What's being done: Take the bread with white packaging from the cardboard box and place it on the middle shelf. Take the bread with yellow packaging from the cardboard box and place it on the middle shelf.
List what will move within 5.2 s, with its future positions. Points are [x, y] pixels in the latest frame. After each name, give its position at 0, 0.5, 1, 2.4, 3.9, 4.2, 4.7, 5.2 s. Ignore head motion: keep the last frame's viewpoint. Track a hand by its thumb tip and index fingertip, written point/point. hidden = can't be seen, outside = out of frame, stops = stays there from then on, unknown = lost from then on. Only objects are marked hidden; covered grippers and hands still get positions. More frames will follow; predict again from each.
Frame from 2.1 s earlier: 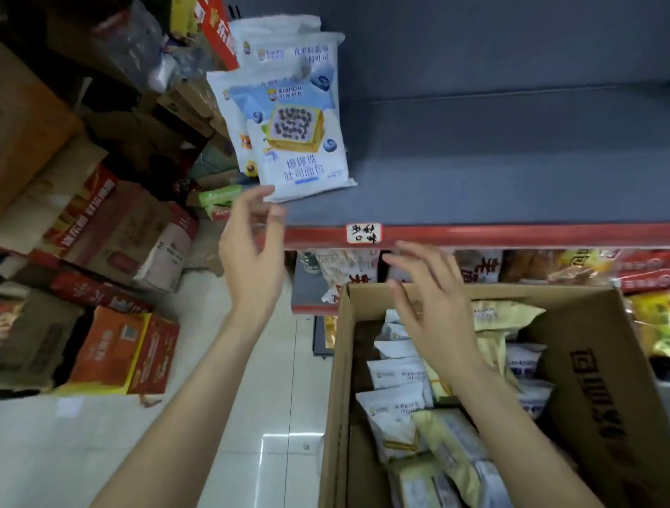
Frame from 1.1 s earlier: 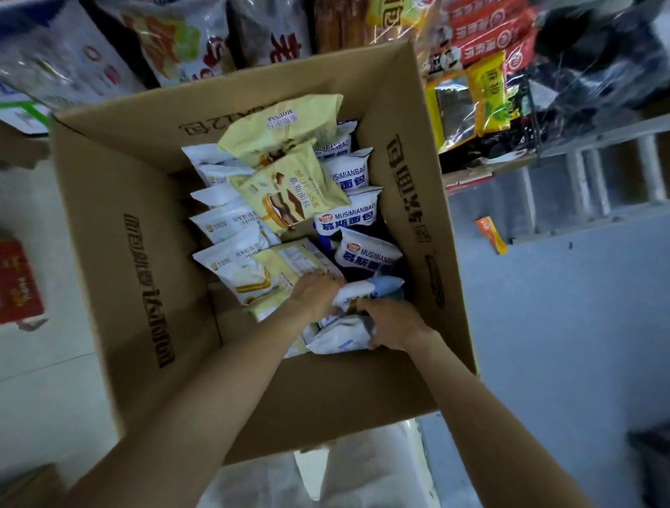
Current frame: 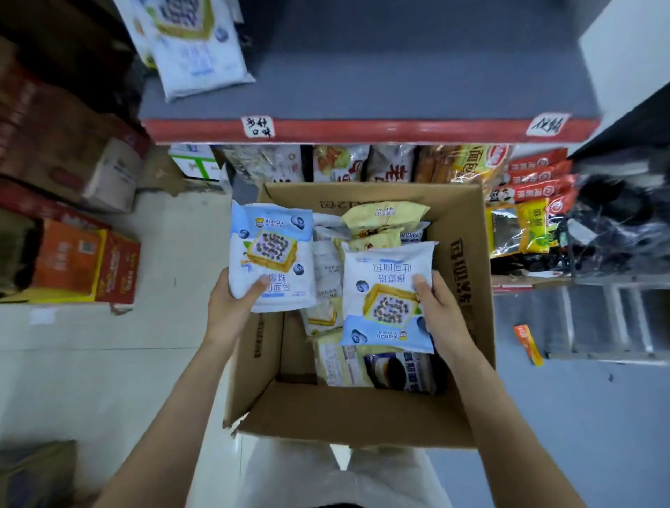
light blue and white bread pack: [272, 257] [213, 196] [138, 75] [156, 40] hidden hidden hidden [133, 32]
light blue and white bread pack: [387, 297] [293, 215] [262, 82] [213, 40] hidden hidden [187, 57] [187, 57]
yellow mousse bread pack: [384, 215] [384, 215] [384, 215] [384, 215] [398, 215] [395, 222] [325, 229] [304, 229]
yellow mousse bread pack: [375, 240] [375, 240] [375, 240] [375, 240] [380, 255] [379, 258] [373, 259] [378, 263]
left hand: [269, 277]/[254, 264] [202, 226]/[190, 209] [131, 109]/[111, 87] [187, 86]/[142, 52] [380, 232]/[378, 205] [374, 237]/[372, 214] [311, 235]/[297, 237] [284, 234]/[275, 230]
right hand: [411, 272]/[412, 266] [333, 188]/[334, 189] [296, 132]/[311, 75] [194, 82]/outside [379, 266]/[405, 241] [383, 266]/[395, 247] [381, 268]/[393, 240] [389, 257]/[392, 238]

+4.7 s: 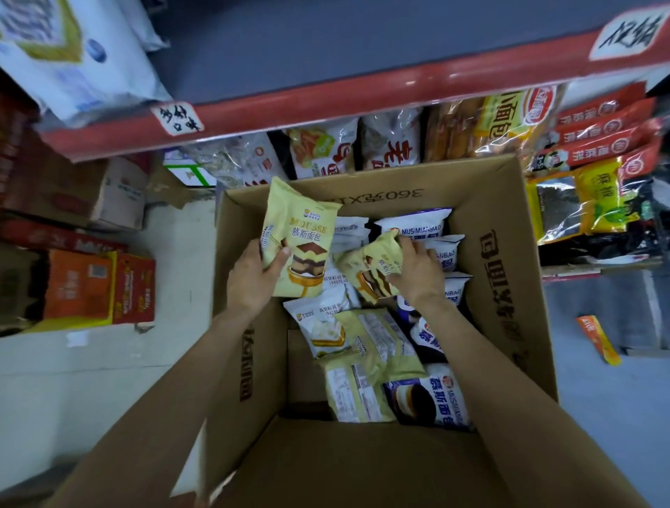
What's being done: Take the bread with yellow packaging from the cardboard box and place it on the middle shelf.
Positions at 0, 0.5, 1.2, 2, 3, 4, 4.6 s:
yellow mousse bread pack: [298, 239] [261, 247] [39, 52] outside outside stops
yellow mousse bread pack: [373, 268] [373, 281] outside outside outside stops
yellow mousse bread pack: [382, 341] [382, 341] [382, 341] [382, 341] [382, 341] [367, 336] [367, 318]
left hand: [287, 247]/[273, 250] [242, 255]/[236, 248] [16, 78]/[21, 83] outside outside [333, 374]/[333, 341] [370, 390]/[357, 350]
right hand: [388, 275]/[402, 237] [390, 267]/[393, 239] outside outside outside [383, 381]/[366, 327] [394, 338]/[393, 301]

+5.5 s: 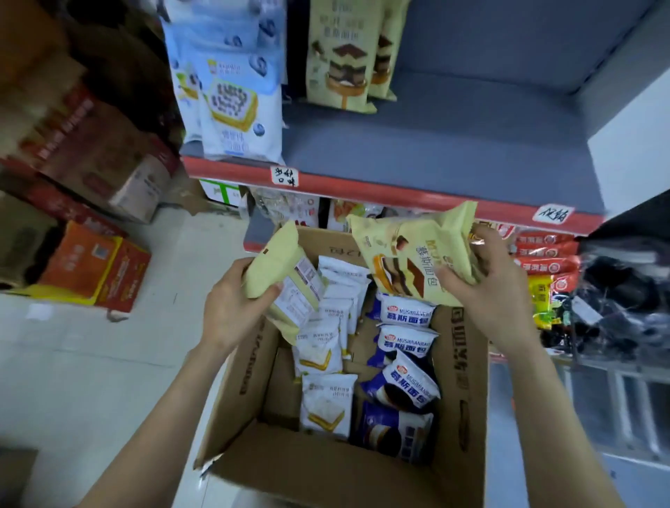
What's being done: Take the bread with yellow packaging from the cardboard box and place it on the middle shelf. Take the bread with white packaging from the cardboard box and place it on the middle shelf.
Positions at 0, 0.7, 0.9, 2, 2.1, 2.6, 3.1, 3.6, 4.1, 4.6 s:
yellow mousse bread pack: [416, 255] [371, 57] stops
yellow mousse bread pack: [286, 281] [282, 187] [311, 164] [335, 106] stops
white toast bread pack: [319, 349] [319, 349] [319, 349] [319, 349] [319, 349] [319, 349] [316, 346] [316, 349] [344, 287] [429, 113]
white toast bread pack: [334, 314] [334, 314] [334, 314] [334, 314] [334, 314] [334, 314] [334, 314] [332, 318] [430, 306] [578, 119]
left hand: [280, 283]/[259, 261] [234, 162]/[229, 157] [248, 150]/[260, 161] [310, 180]/[320, 179] [316, 227]/[322, 228] [315, 345]/[308, 316] [318, 368]/[290, 330] [314, 358]/[285, 322] [340, 295]/[327, 266] [431, 109]/[399, 72]
right hand: [431, 266]/[454, 230] [401, 109]/[386, 38] [370, 214]/[360, 144] [394, 227]/[387, 216] [391, 271]/[384, 266] [360, 342]/[357, 325] [340, 327]/[348, 325] [343, 333]/[348, 325] [450, 304]/[454, 290] [602, 126]/outside

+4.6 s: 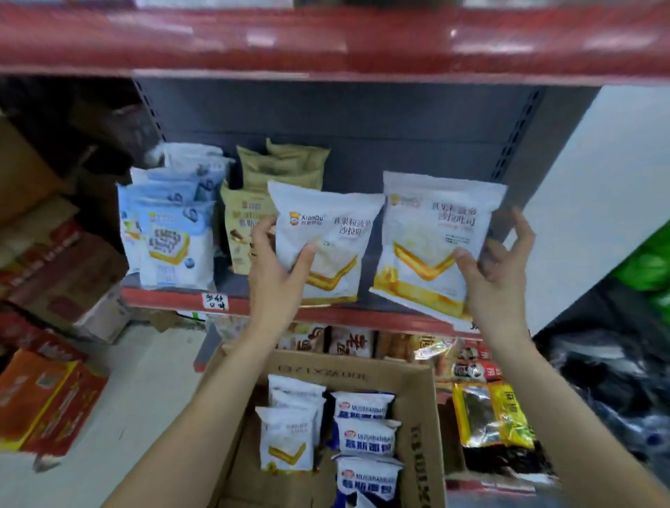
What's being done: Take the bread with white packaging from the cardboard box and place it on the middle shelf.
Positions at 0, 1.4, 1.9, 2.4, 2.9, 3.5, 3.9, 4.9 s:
white toast bread pack: [322, 243] [370, 224] [372, 204] stops
white toast bread pack: [434, 246] [360, 176] stops
white toast bread pack: [286, 438] [286, 438] [286, 438] [287, 437] [278, 437] [282, 387] [344, 248] [359, 256]
white toast bread pack: [296, 401] [296, 401] [296, 401] [295, 402] [286, 413] [351, 385] [407, 230] [409, 214]
left hand: [314, 243]/[281, 218] [358, 236]/[350, 213] [266, 385]/[269, 376] [273, 433]/[258, 395] [267, 440]/[259, 444] [262, 342]/[256, 364] [323, 211]/[326, 212] [279, 368]/[286, 368]
right hand: [460, 249]/[505, 208] [383, 260]/[389, 231] [329, 397]/[326, 393] [322, 405]/[318, 393] [312, 413]/[312, 415] [381, 362]/[383, 362] [436, 209]/[435, 208] [346, 391]/[338, 382]

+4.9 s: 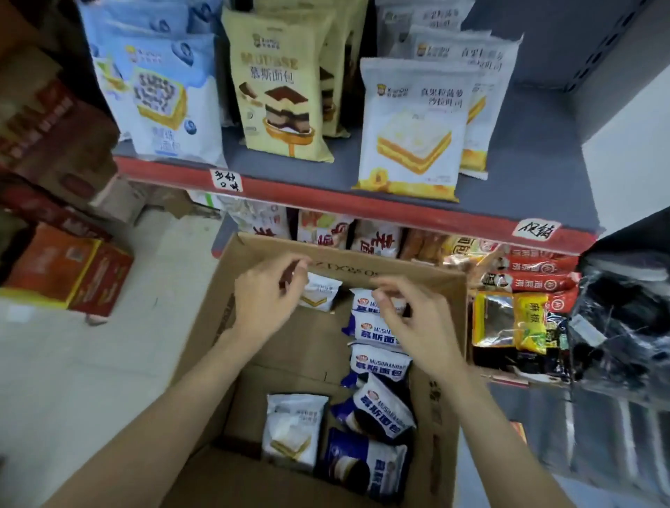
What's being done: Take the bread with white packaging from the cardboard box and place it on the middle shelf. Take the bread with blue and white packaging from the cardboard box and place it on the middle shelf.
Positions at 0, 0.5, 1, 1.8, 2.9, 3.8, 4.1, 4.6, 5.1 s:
white toast bread pack: [317, 291] [317, 291] [305, 289] [391, 304] [486, 128] [471, 132] stops
white toast bread pack: [293, 429] [293, 429] [294, 420] [287, 336] [423, 138] [394, 137] stops
dark blue and white bread pack: [378, 363] [378, 363] [378, 363] [378, 363] [378, 363] [378, 363] [378, 363] [378, 363] [366, 371]
right hand: [379, 290]/[370, 280] [321, 311]/[333, 288] [323, 296]/[330, 296] [436, 303]/[438, 320] [414, 191]/[489, 115] [415, 195]/[462, 140] [450, 231]/[460, 202] [393, 360]/[393, 339] [395, 372]/[393, 352]

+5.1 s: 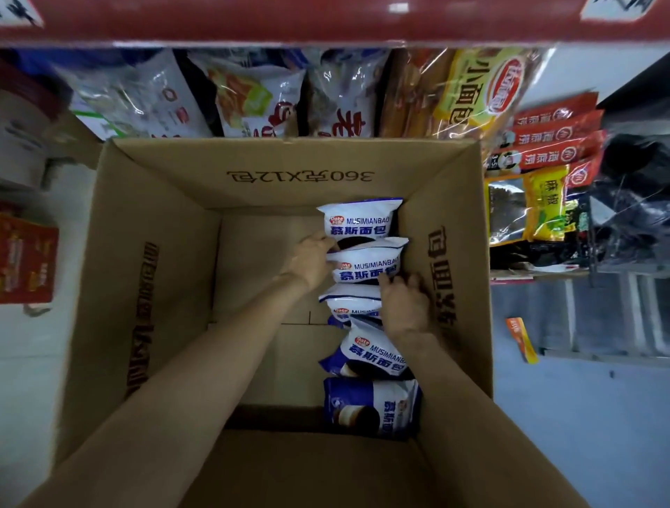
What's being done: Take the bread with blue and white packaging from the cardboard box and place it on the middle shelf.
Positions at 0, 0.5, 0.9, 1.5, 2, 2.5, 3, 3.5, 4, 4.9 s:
dark blue and white bread pack: [365, 261] [266, 247] [294, 198] outside outside outside outside outside hidden hidden
dark blue and white bread pack: [356, 303] [374, 266] hidden outside hidden hidden hidden hidden hidden hidden
dark blue and white bread pack: [366, 351] [366, 351] [366, 351] [366, 351] [366, 351] [366, 351] [366, 351] [366, 351] [372, 333] [276, 311]
dark blue and white bread pack: [358, 220] [358, 220] [358, 220] [358, 220] [358, 220] [358, 220] [358, 220] [358, 220] [355, 233] [304, 241]
left hand: [338, 257]/[336, 245] [237, 242]/[234, 240] [174, 34]/[146, 3] unknown
right hand: [391, 298]/[385, 275] [397, 288]/[417, 261] outside outside unknown

